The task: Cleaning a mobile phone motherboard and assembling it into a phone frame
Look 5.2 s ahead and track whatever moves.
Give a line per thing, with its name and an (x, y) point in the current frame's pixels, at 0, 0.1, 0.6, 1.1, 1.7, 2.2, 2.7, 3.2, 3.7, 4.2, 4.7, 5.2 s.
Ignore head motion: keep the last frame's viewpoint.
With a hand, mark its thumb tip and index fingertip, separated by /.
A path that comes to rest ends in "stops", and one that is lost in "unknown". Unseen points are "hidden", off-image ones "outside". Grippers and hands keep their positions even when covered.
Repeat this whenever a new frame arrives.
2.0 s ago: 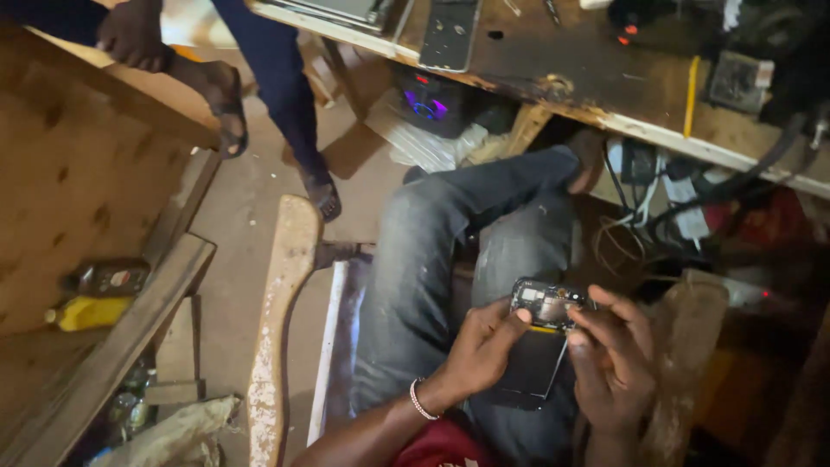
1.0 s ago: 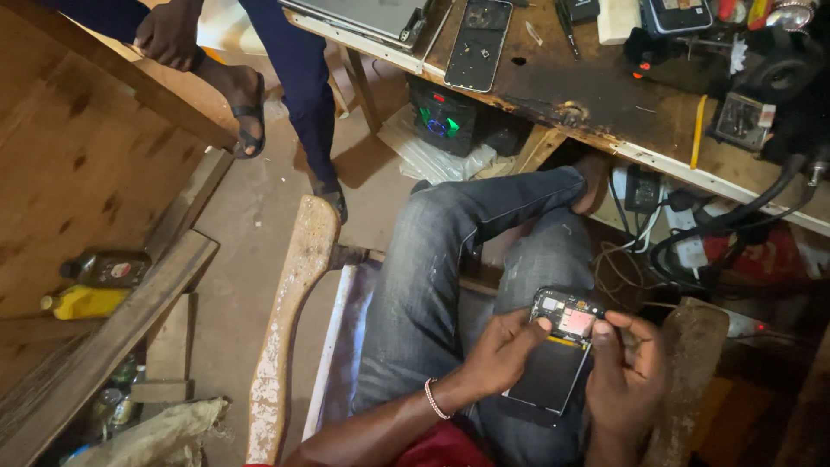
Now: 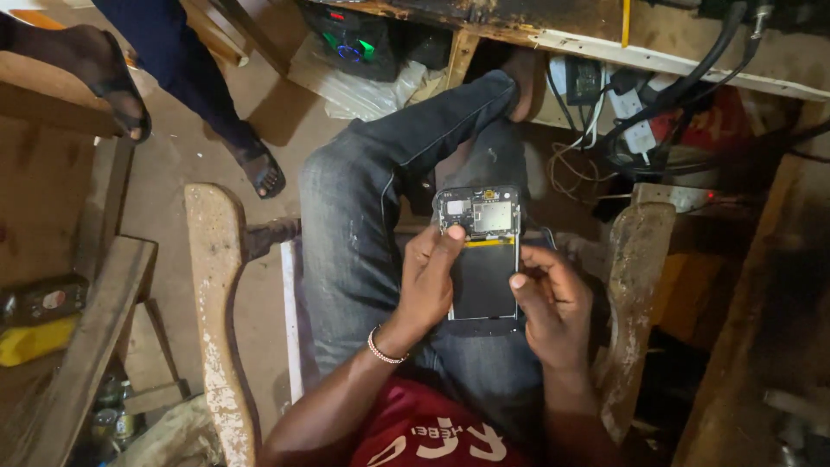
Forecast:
left hand: (459, 220)/(460, 259) (460, 221)/(459, 258) (457, 219)/(465, 245) (457, 223)/(464, 250) (464, 222)/(468, 254) (472, 222)/(474, 257) (472, 221)/(475, 257) (468, 225)/(469, 259) (473, 222)/(474, 258) (473, 217)/(474, 254) (473, 216)/(475, 251) (466, 223)/(476, 245)
right hand: (511, 279)/(515, 255) (509, 278)/(512, 255) (513, 276)/(513, 257) (520, 266)/(523, 237) (520, 226)/(515, 207) (533, 221)/(530, 214) (523, 228)/(512, 207) (524, 229)/(512, 215) (539, 227)/(538, 219) (537, 223)/(536, 215) (530, 221)/(528, 209) (524, 284)/(530, 255)

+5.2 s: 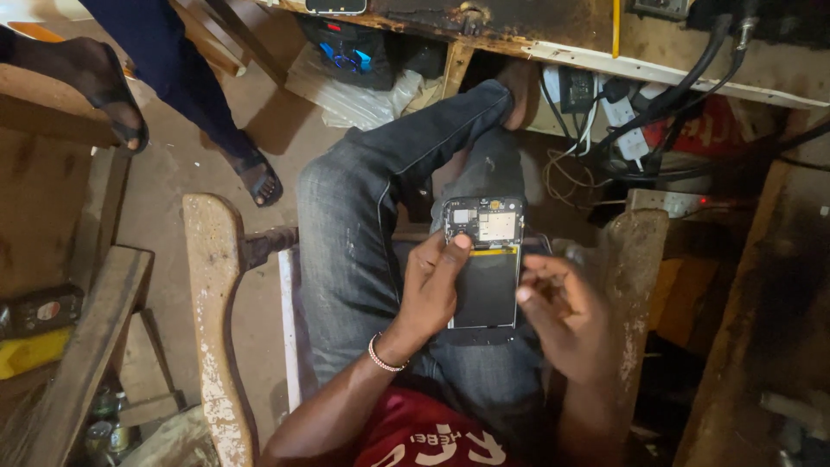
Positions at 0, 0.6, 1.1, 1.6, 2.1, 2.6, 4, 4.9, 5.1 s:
left hand: (464, 233)/(475, 254) (461, 239)/(479, 240) (483, 256)/(483, 240) (494, 269)/(483, 232) (497, 269)/(485, 230) (497, 272)/(488, 235) (508, 276)/(495, 244) (499, 275)/(493, 235) (496, 276)/(491, 236)
right hand: (522, 292)/(528, 263) (520, 303)/(515, 278) (523, 317)/(523, 279) (529, 324)/(522, 288) (528, 315)/(528, 295) (534, 305)/(539, 274) (548, 226)/(546, 209) (546, 229)/(546, 230) (556, 233)/(550, 242)

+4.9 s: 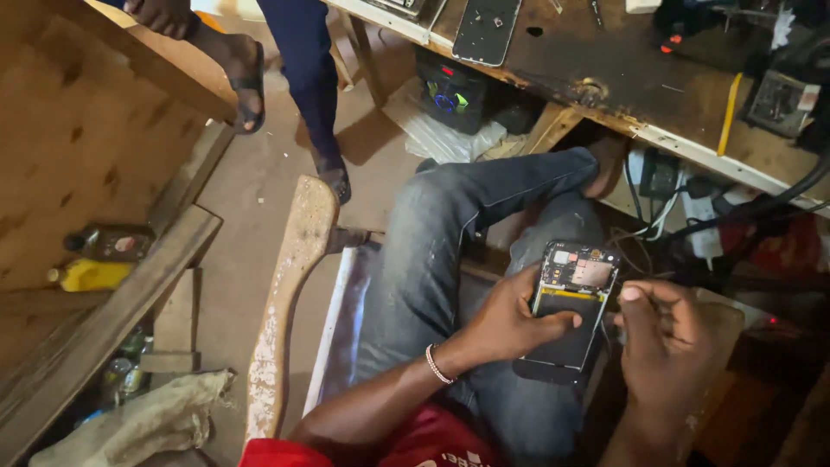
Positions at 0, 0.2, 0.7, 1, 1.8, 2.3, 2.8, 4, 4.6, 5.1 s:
right hand: (634, 287)/(633, 288) (646, 292)/(636, 300) (623, 317)/(620, 301) (623, 306)/(627, 297) (606, 285)/(614, 276) (615, 285)/(618, 269) (612, 288)/(616, 278) (611, 297)/(616, 280) (606, 298)/(616, 281) (632, 289)/(631, 279)

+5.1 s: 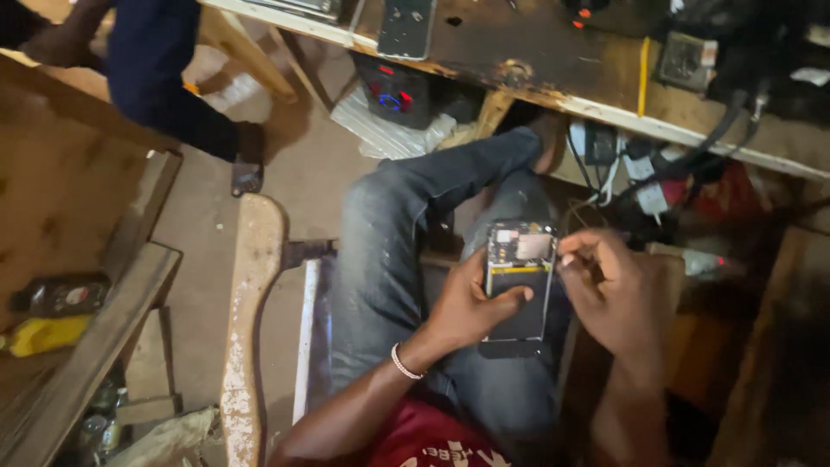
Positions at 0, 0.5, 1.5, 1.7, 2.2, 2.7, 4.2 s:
right hand: (573, 255)/(571, 246) (587, 263)/(586, 256) (550, 299)/(554, 305) (555, 299)/(558, 306) (558, 310)/(573, 284) (545, 322)/(554, 299) (553, 311)/(565, 300)

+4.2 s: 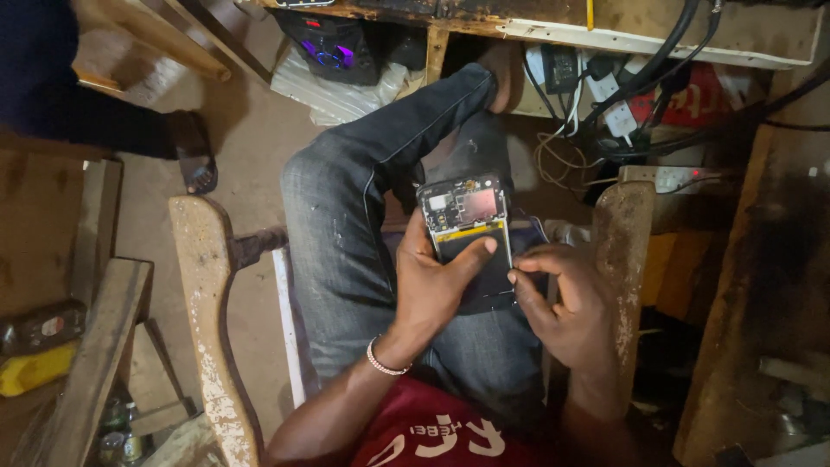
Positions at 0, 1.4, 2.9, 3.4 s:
left hand: (499, 244)/(469, 210) (503, 234)/(460, 201) (490, 237)/(475, 201) (470, 233)/(456, 199)
right hand: (514, 270)/(524, 257) (526, 283)/(519, 273) unknown

